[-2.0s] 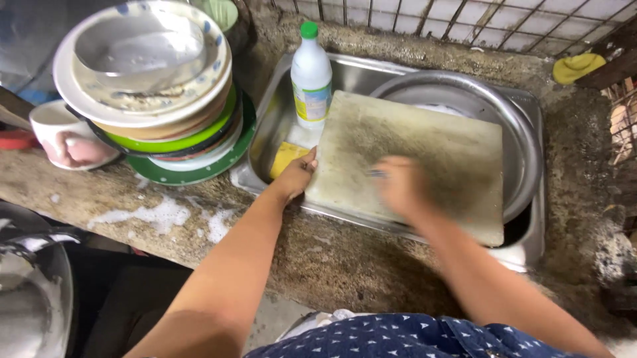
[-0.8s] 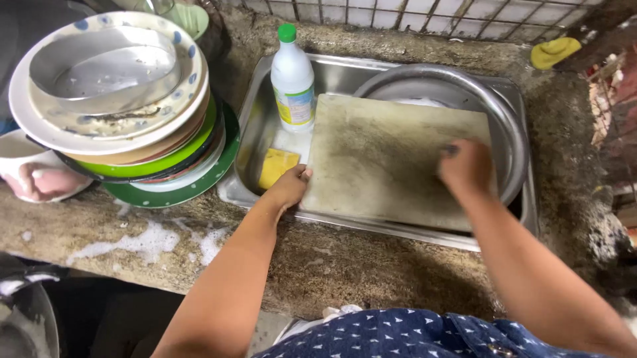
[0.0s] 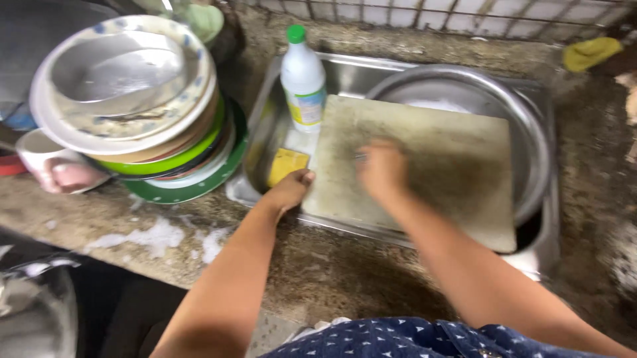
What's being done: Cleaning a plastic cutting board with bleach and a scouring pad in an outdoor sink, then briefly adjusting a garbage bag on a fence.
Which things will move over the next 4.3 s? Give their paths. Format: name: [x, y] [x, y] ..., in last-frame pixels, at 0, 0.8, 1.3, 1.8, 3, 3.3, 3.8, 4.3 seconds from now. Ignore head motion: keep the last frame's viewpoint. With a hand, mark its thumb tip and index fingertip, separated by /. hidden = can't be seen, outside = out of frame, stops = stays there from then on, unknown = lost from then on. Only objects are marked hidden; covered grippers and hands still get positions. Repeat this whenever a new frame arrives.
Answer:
steel wool scouring pad: [362, 155] [325, 175] [360, 191] [473, 201] [420, 181] [358, 189] [452, 189] [409, 162]
stained white plastic cutting board: [413, 169] [403, 169] [406, 170] [405, 165] [390, 163] [417, 170] [391, 166] [394, 164]
left hand: [314, 173]/[313, 173] [303, 174]/[303, 174] [307, 174]/[307, 175] [310, 173]/[311, 176] [295, 173]/[298, 176] [316, 175]/[318, 176] [297, 177]/[299, 178] [298, 175]/[300, 180]
right hand: [363, 162]/[362, 155] [330, 180]/[325, 172] [370, 192]/[364, 186] [464, 203]/[470, 193] [411, 187]/[411, 180] [355, 191]/[354, 181] [444, 189]/[447, 183] [403, 170]/[410, 159]

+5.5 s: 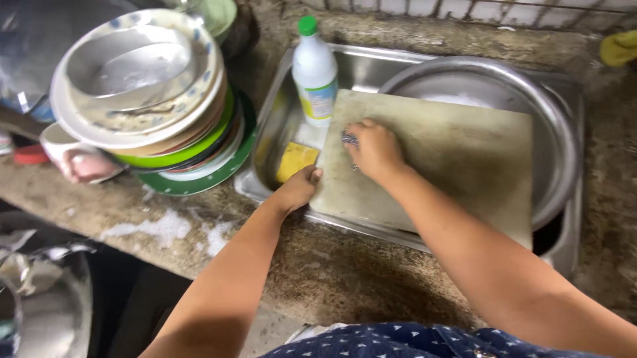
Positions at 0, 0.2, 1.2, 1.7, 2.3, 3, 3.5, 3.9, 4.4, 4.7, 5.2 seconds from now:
steel wool scouring pad: [350, 140] [452, 131] [392, 137] [373, 143] [417, 157] [404, 157] [510, 142] [363, 119] [363, 124] [447, 125] [353, 137]
stained white plastic cutting board: [426, 166] [416, 165] [431, 165] [431, 166] [433, 165] [437, 166] [424, 169] [435, 165] [441, 163] [432, 159] [440, 165]
left hand: [322, 170]/[322, 171] [316, 170]/[317, 173] [328, 169]/[326, 170] [327, 169]/[329, 170] [329, 168]/[332, 172] [334, 167]/[334, 172] [327, 169]/[326, 174] [332, 172]/[332, 176] [337, 169]/[338, 175] [332, 167]/[333, 172] [336, 171]/[339, 179]
right hand: [349, 145]/[349, 132] [445, 133]/[455, 125] [395, 138]/[399, 129] [379, 144]/[379, 135] [414, 163]/[421, 149] [402, 162]/[407, 147] [500, 141]/[508, 136] [361, 125]/[364, 117] [365, 131]/[368, 121] [440, 129]/[447, 120] [354, 145]/[350, 132]

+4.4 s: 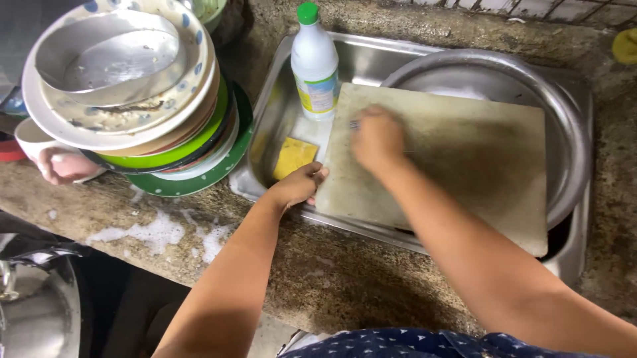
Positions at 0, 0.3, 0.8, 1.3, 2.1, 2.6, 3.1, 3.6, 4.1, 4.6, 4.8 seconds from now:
steel wool scouring pad: [355, 125] [441, 126] [345, 139] [402, 156] [351, 186] [443, 192] [517, 178] [418, 159] [353, 154] [407, 134] [367, 130]
stained white plastic cutting board: [435, 165] [426, 161] [434, 167] [441, 175] [435, 171] [437, 171] [430, 171] [426, 168] [440, 175] [447, 174] [451, 176]
right hand: [357, 132]/[361, 121] [433, 131]/[440, 121] [346, 147]/[342, 134] [407, 167]/[408, 152] [358, 192]/[356, 177] [437, 195]/[449, 194] [497, 185]/[505, 175] [426, 176]/[424, 157] [358, 162]/[356, 149] [406, 140]/[411, 132] [369, 133]/[369, 124]

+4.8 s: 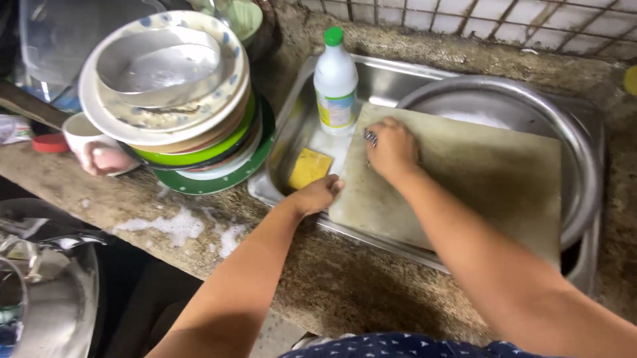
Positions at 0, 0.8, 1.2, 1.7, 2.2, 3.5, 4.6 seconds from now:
steel wool scouring pad: [371, 137] [435, 120] [388, 115] [507, 146] [498, 158] [469, 212] [356, 171]
stained white plastic cutting board: [450, 184] [433, 179] [448, 183] [435, 191] [439, 188] [442, 187] [447, 191]
left hand: [342, 182]/[340, 183] [334, 182]/[332, 180] [345, 184]/[343, 168] [341, 186]/[338, 183] [341, 183]/[340, 184] [339, 183]/[340, 186] [344, 185]/[345, 190]
right hand: [372, 140]/[373, 132] [427, 122]/[435, 115] [395, 116]/[399, 111] [471, 143]/[480, 141] [482, 160]/[496, 154] [466, 224]/[475, 205] [356, 179]/[357, 168]

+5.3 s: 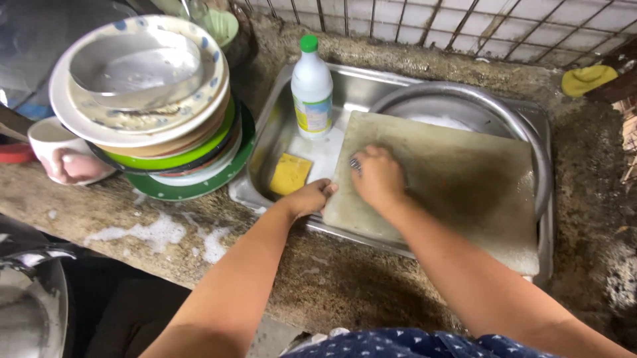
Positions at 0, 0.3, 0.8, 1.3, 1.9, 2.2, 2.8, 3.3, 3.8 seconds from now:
steel wool scouring pad: [355, 164] [474, 157] [376, 171] [480, 179] [434, 156] stops
stained white plastic cutting board: [434, 188] [427, 186] [431, 185] [428, 186] [419, 189] stops
left hand: [338, 185]/[339, 193] [335, 184]/[335, 191] [336, 183]/[334, 190] [337, 186]/[333, 189] outside outside outside outside outside
right hand: [354, 172]/[357, 160] [468, 161]/[477, 151] [373, 183]/[379, 172] [473, 168]/[494, 158] outside outside outside outside outside

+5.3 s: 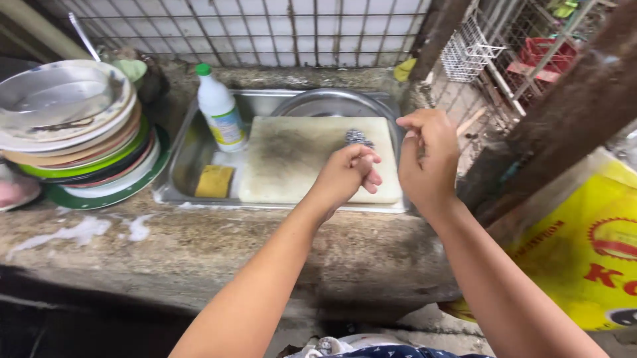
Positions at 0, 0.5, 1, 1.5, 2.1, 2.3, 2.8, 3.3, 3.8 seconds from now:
steel wool scouring pad: [357, 139] [386, 163] [377, 154] [384, 167] [360, 155] [359, 154] [307, 161] stops
stained white plastic cutting board: [317, 159] [317, 159] [344, 169] [347, 175] [356, 169] [358, 168] [354, 163] [339, 152] [339, 152]
left hand: [373, 157]/[381, 161] [302, 165]/[307, 168] [266, 167]/[262, 160] [277, 158]/[278, 166] [282, 152]/[284, 152] [283, 152]/[283, 151] [283, 158]/[281, 154] [335, 121]/[323, 99] [626, 123]/[617, 77]
right hand: [414, 131]/[405, 124] [367, 153]/[385, 135] [359, 153]/[371, 137] [375, 166]/[375, 158] [358, 160]/[357, 147] [357, 157]/[357, 148] [342, 150]/[348, 135] [452, 204]/[442, 206] outside

